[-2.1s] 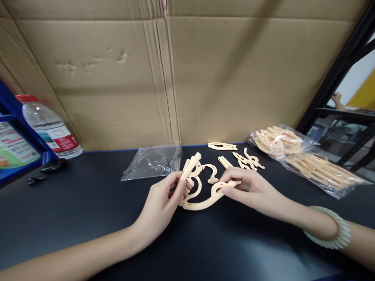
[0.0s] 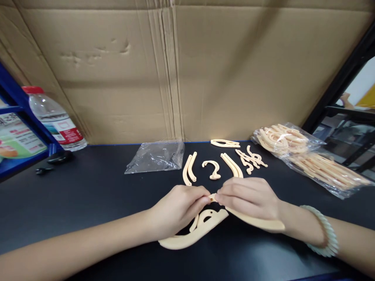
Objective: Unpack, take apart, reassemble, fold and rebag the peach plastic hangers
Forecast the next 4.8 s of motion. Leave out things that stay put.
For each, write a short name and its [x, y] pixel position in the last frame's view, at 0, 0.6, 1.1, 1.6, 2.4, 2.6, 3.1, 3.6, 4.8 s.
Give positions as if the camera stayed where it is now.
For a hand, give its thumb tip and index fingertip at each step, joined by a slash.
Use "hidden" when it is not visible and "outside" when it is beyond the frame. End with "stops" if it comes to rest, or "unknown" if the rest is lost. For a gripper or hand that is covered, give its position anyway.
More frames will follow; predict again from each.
peach plastic hanger body: [193, 233] [182, 204] [181, 195] [192, 206] [191, 192] [187, 198] [185, 193] [185, 193] [197, 192]
curved peach hanger arm: hidden hidden hidden hidden hidden [248, 184] [232, 164] [235, 163] [237, 161]
small peach hanger clip arm: hidden [266, 161] [247, 155] [244, 157] [244, 157] [244, 157] hidden hidden hidden
left hand: [210, 197]/[213, 209] [205, 180]/[206, 195] [196, 167]/[203, 172] [183, 157]/[201, 164] [199, 176]/[205, 200] [193, 172]/[196, 198] [192, 170]/[190, 185] [194, 171]/[191, 186] [205, 184]/[211, 180]
right hand: [228, 204]/[214, 206] [246, 164]/[239, 168] [244, 158]/[237, 155] [215, 216]/[210, 213] [225, 194]/[223, 201] [227, 199]/[228, 203] [233, 175]/[225, 180] [233, 176]/[227, 171] [226, 201]/[211, 182]

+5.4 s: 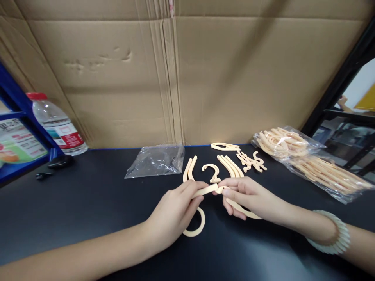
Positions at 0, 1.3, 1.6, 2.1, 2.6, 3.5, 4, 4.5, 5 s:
peach plastic hanger body: [198, 194] [197, 209] [182, 216] [181, 209] [190, 206] [188, 200] [176, 195] [179, 171] [183, 169]
peach hanger hook: hidden hidden hidden hidden hidden hidden [223, 201] [218, 186] [210, 175]
small peach hanger clip arm: hidden hidden [244, 171] [252, 159] [250, 159] hidden hidden hidden hidden
left hand: [202, 196]/[210, 191] [203, 204]/[197, 214] [201, 192]/[200, 208] [193, 174]/[192, 184] [193, 176]/[191, 183] [207, 218]/[209, 223] [203, 223]/[203, 235] [175, 184]/[190, 182] [191, 193]/[188, 186]
right hand: [219, 190]/[218, 197] [227, 214]/[227, 224] [234, 175]/[236, 185] [260, 159]/[243, 159] [217, 224]/[203, 209] [217, 224]/[221, 220] [219, 202]/[223, 215] [223, 192]/[220, 196] [222, 181]/[214, 178]

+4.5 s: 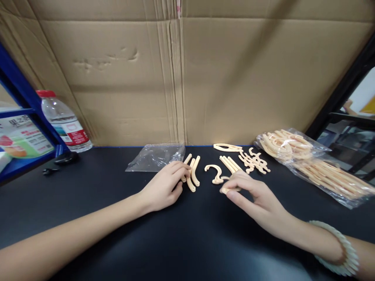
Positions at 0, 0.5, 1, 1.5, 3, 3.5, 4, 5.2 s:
peach plastic hanger body: [184, 170] [187, 168] [189, 164] stops
peach plastic hanger body: [227, 147] [227, 147] [227, 147] [227, 147] [207, 198] [210, 193] [202, 218] [198, 242]
peach hanger hook: [225, 186] [215, 174] stops
left hand: [179, 183]/[193, 181] [194, 192]/[191, 185] [198, 186]/[201, 181] [196, 185]/[202, 181] [207, 187]/[205, 191] [205, 188]/[202, 194] [220, 202]/[220, 214] [218, 207]/[210, 225]
right hand: [227, 192]/[224, 196] [226, 181]/[218, 178] [225, 185]/[218, 173] [239, 168]/[234, 165] [225, 197]/[227, 201] [235, 173]/[241, 174] [231, 190]/[235, 185] [239, 243]/[239, 238]

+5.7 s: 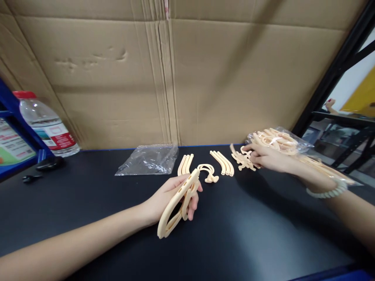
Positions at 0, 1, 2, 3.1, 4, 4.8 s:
peach plastic hanger body: [179, 205] [187, 200] [197, 195] [189, 199] stops
small peach hanger clip arm: [243, 154] [236, 153] [236, 153] hidden hidden hidden
left hand: [198, 184]/[199, 192] [195, 177]/[199, 173] [203, 188]/[201, 191] [195, 178]/[194, 186] [195, 179]/[196, 186] [196, 184]/[199, 192]
right hand: [251, 158]/[242, 154] [211, 196]/[209, 186] [215, 203]/[207, 188] [233, 166]/[228, 169] [240, 162]/[238, 164] [219, 209]/[201, 193]

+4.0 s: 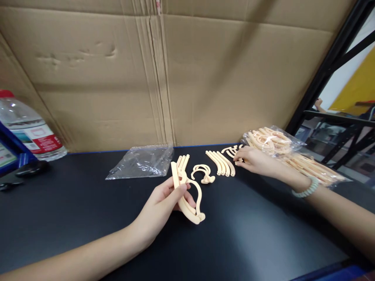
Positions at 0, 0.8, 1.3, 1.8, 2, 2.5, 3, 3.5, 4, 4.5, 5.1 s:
peach plastic hanger body: [183, 201] [182, 204] [179, 209] [191, 201] [192, 208] [186, 214] [167, 214] [165, 209] [182, 206] [178, 204] [180, 200]
small peach hanger clip arm: hidden hidden hidden hidden hidden [208, 213] [244, 143] [239, 154] [236, 155] hidden hidden
left hand: [191, 182]/[192, 189] [191, 187]/[195, 195] [194, 190]/[198, 195] [188, 201]/[197, 193] [184, 209]/[192, 209] [189, 210]/[186, 221] [185, 180]/[184, 197] [182, 176]/[179, 184] [184, 178]/[179, 177] [196, 214]/[201, 207] [194, 221]/[196, 237]
right hand: [236, 162]/[235, 164] [216, 212]/[197, 196] [216, 194]/[203, 182] [208, 197]/[208, 209] [207, 206]/[208, 222] [211, 220]/[223, 237] [241, 145]/[237, 145] [242, 154]/[229, 153] [205, 223]/[197, 211] [209, 217]/[214, 214] [204, 243]/[215, 235]

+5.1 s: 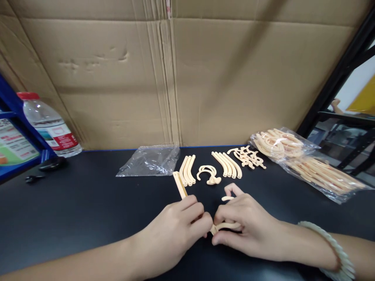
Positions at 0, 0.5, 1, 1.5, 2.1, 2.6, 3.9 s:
peach plastic hanger body: [182, 169] [182, 169] [182, 169] [182, 169] [183, 166] [181, 163] [181, 160]
peach plastic hanger body: [187, 199] [179, 186] [175, 162] [175, 162] [181, 165] [177, 164] [177, 160]
peach hanger hook: [207, 175] [207, 175] [207, 175] [207, 175] [206, 175] hidden [199, 161]
peach hanger hook: hidden [224, 185] [224, 176] [201, 165] [202, 165] [201, 153] [197, 159]
empty clear plastic bag: [150, 161] [150, 161] [144, 159] [133, 159] stops
left hand: [201, 221]/[203, 237] [195, 209]/[200, 215] [177, 185]/[183, 179] [173, 174]/[175, 171] [182, 187]/[187, 183] [198, 206]/[196, 176] [190, 193]/[197, 184]
right hand: [211, 243]/[222, 236] [223, 186]/[226, 194] [227, 178]/[222, 181] [215, 182]/[205, 173] [216, 188]/[206, 178] [197, 194]/[198, 165] [238, 173]/[229, 162]

